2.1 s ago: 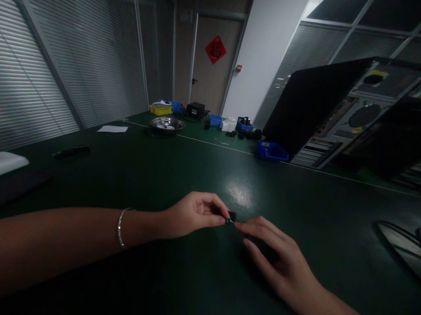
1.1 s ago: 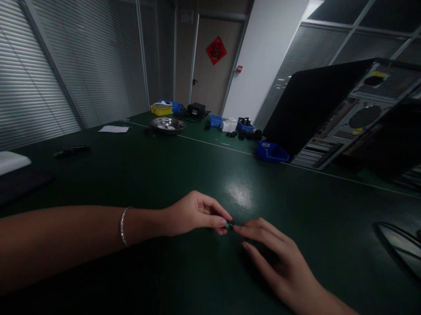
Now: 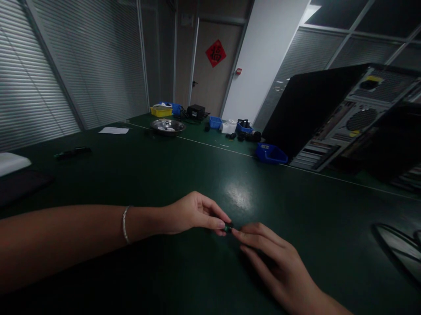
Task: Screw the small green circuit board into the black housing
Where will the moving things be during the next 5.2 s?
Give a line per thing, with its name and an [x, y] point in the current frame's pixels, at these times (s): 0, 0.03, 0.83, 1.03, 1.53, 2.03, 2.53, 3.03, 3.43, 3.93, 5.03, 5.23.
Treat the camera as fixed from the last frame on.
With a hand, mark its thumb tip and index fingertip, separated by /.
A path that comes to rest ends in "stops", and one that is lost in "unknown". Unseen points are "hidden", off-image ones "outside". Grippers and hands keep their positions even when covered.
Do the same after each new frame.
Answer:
small black plastic housing: [228, 226] [228, 226] [228, 216] [231, 224] [223, 219] [224, 220] [225, 222] [225, 220] [218, 232] [221, 244] [222, 227] [224, 231]
small green circuit board: [227, 228] [227, 229] [226, 218] [227, 225] [223, 217] [222, 218] [222, 219] [227, 222] [226, 239] [237, 264] [242, 241] [237, 244]
green-handled screwdriver: [253, 249] [253, 248] [251, 246] [251, 248] [250, 240] [250, 241] [250, 242] [251, 240] [253, 232] [251, 233] [259, 233] [255, 239]
left hand: [225, 229]/[231, 223] [225, 230]/[231, 223] [226, 218]/[232, 211] [227, 222]/[233, 217] [227, 225]/[231, 213] [225, 228]/[230, 216] [226, 229]/[230, 219] [227, 224]/[231, 214] [230, 253]/[229, 239] [230, 283]/[230, 233] [228, 218]/[225, 230] [232, 224]/[228, 234]
right hand: [248, 251]/[229, 236] [248, 251]/[229, 236] [247, 252]/[229, 235] [246, 254]/[227, 236] [247, 250]/[232, 230] [246, 247]/[230, 230] [244, 247]/[229, 230] [247, 246]/[234, 229] [250, 239]/[239, 223] [245, 242]/[241, 223] [246, 237]/[241, 231] [241, 241]/[239, 241]

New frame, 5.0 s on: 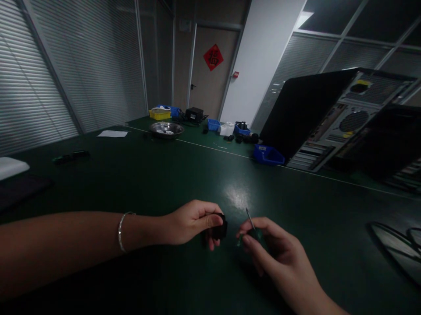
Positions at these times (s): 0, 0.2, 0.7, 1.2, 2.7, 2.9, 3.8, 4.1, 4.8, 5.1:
small black plastic housing: [220, 227] [222, 232] [221, 242] [221, 246] [223, 236] stops
small green circuit board: [239, 241] [235, 244] [229, 247] [227, 250] [227, 244] [229, 242] [232, 242] [232, 242] [232, 245] [230, 247]
green-handled screwdriver: [256, 233] [252, 238] [246, 243] [244, 243] [243, 250] [245, 251] [247, 251] [247, 251] [249, 253] [244, 255]
left hand: [225, 218]/[224, 230] [229, 224]/[226, 234] [233, 234]/[230, 246] [234, 238]/[231, 249] [229, 259]/[231, 234] [229, 256]/[232, 231] [234, 252]/[231, 239] [234, 251]/[230, 241] stops
right hand: [243, 237]/[239, 231] [238, 241]/[236, 241] [235, 243]/[232, 250] [235, 244]/[232, 248] [233, 252]/[227, 241] [236, 251]/[229, 240] [239, 253]/[231, 237] [240, 253]/[231, 237] [241, 255]/[233, 237] [239, 257]/[230, 243]

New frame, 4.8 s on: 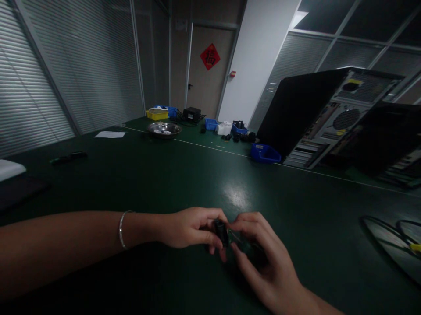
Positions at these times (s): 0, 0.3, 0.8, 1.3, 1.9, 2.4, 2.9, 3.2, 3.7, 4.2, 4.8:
small black plastic housing: [220, 231] [219, 229] [219, 229] [220, 230] [218, 230] [218, 224] [219, 212] [222, 210] [222, 210] [222, 215] [224, 219]
small green circuit board: [228, 239] [226, 241] [226, 241] [226, 239] [219, 235] [219, 231] [222, 215] [224, 211] [223, 210] [221, 215] [221, 218]
green-handled screwdriver: [245, 247] [240, 249] [240, 249] [238, 250] [245, 243] [247, 236] [243, 239] [245, 230] [247, 229] [246, 230] [246, 234]
left hand: [227, 244]/[229, 238] [227, 245]/[228, 239] [228, 245]/[228, 240] [228, 246]/[228, 242] [224, 244]/[229, 239] [224, 226]/[230, 230] [224, 213]/[228, 213] [223, 216]/[228, 208] [222, 216]/[228, 206] [222, 225]/[226, 213] [222, 226]/[225, 216]
right hand: [238, 248]/[229, 232] [236, 251]/[226, 237] [238, 253]/[224, 235] [239, 254]/[223, 235] [239, 245]/[231, 225] [236, 236]/[231, 228] [235, 244]/[228, 238] [239, 235]/[234, 228] [240, 231]/[235, 230] [239, 234]/[233, 233] [238, 235]/[229, 233]

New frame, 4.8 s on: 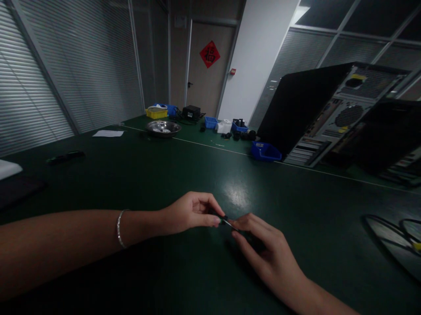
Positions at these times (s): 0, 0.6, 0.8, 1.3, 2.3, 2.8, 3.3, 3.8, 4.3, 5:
small black plastic housing: [222, 219] [223, 226] [223, 223] [222, 223] [214, 218] [218, 212] [221, 215] [215, 217] [215, 232] [221, 242]
small green circuit board: [219, 218] [219, 227] [220, 224] [220, 224] [219, 216] [218, 212] [220, 215] [216, 210] [220, 249] hidden
green-handled screwdriver: [245, 234] [243, 239] [244, 238] [243, 236] [247, 234] [244, 234] [245, 233] [247, 230] [247, 228] [242, 252]
left hand: [220, 226]/[223, 216] [219, 228]/[223, 222] [219, 226]/[223, 219] [220, 227]/[222, 219] [221, 226]/[238, 217] [221, 214]/[216, 204] [223, 222]/[225, 212] [221, 215]/[224, 210] [224, 243]/[230, 235] [221, 276]/[229, 235]
right hand: [237, 236]/[228, 234] [235, 242]/[227, 240] [235, 240]/[227, 238] [235, 238]/[227, 237] [237, 236]/[226, 230] [236, 236]/[225, 227] [235, 236]/[227, 230] [239, 231]/[234, 232] [239, 228]/[234, 230] [232, 260]/[229, 258]

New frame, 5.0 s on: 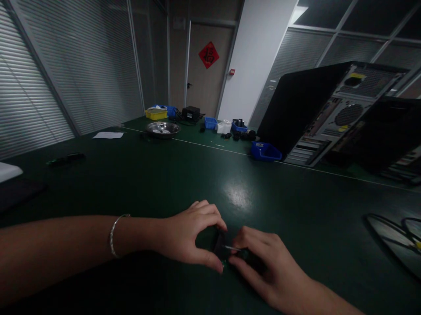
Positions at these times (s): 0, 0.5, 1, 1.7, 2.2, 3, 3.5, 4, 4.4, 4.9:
small black plastic housing: [222, 243] [219, 220] [214, 213] [209, 216] [201, 225] [208, 224] [213, 208] [220, 201] [226, 203] [226, 205]
small green circuit board: hidden hidden [236, 226] [229, 222] [230, 228] [253, 216] [245, 211] [229, 204] [231, 206] [230, 208]
green-handled screwdriver: [243, 253] [243, 262] [254, 230] [247, 227] [251, 234] [276, 222] [267, 220] [248, 206] [249, 209] [248, 211]
left hand: [222, 277]/[230, 236] [222, 232]/[233, 211] [217, 197]/[219, 220] [213, 200]/[219, 220] [208, 207]/[214, 227] [216, 206]/[222, 224] [219, 193]/[224, 203] [224, 191]/[226, 197] [229, 201]/[233, 198] [228, 204]/[231, 200]
right hand: [234, 261]/[230, 258] [232, 263]/[223, 265] [239, 229]/[231, 219] [228, 231]/[227, 218] [232, 237]/[232, 221] [256, 222]/[256, 208] [246, 215]/[244, 205] [230, 209]/[230, 206] [233, 210]/[232, 206] [232, 213]/[231, 212]

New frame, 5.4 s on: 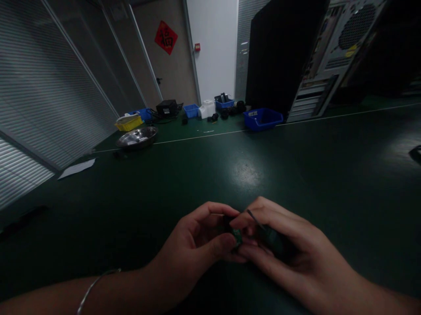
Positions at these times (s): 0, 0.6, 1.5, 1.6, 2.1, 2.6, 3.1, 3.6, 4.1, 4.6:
small black plastic housing: [231, 229] [232, 224] [226, 242] [226, 245] [229, 247] [220, 219] [215, 220] [217, 224] [222, 227] [224, 230]
small green circuit board: [237, 237] [237, 236] hidden hidden hidden [221, 218] [216, 220] [218, 224] [220, 225] [222, 227]
green-handled screwdriver: [271, 237] [267, 236] [261, 236] [261, 236] [262, 236] [265, 219] [259, 235] [259, 237] [261, 239] [262, 242]
left hand: [236, 238]/[239, 219] [243, 245]/[245, 213] [239, 255]/[236, 209] [238, 257]/[236, 210] [234, 263]/[245, 218] [221, 224]/[227, 209] [226, 228]/[230, 212] [229, 235]/[231, 220] [229, 233]/[233, 222] [230, 238]/[235, 223]
right hand: [244, 247]/[237, 244] [241, 244]/[233, 238] [241, 246]/[233, 238] [242, 248]/[235, 242] [243, 255]/[240, 249] [259, 226]/[244, 209] [258, 244]/[236, 228] [252, 243]/[235, 238] [253, 245]/[236, 239] [251, 247]/[234, 236]

